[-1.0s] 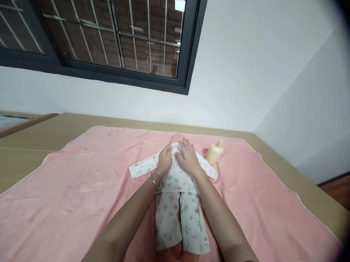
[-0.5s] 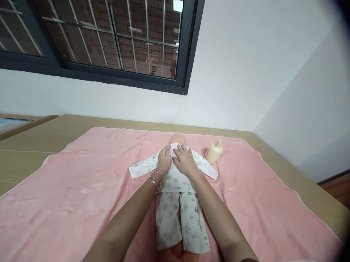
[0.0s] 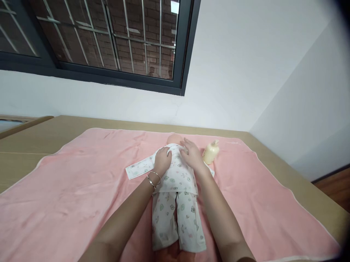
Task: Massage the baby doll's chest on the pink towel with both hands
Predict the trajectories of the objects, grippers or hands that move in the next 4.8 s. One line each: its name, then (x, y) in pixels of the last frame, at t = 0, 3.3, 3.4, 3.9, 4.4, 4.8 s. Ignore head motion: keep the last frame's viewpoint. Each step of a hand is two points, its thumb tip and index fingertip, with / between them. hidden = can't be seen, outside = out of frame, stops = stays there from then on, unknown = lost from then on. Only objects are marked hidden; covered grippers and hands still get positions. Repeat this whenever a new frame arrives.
left hand: (170, 151)/(171, 149) (176, 146)/(180, 149) (173, 146)/(178, 149) (166, 147)/(172, 147) (170, 149)/(174, 149) (169, 152)/(173, 148)

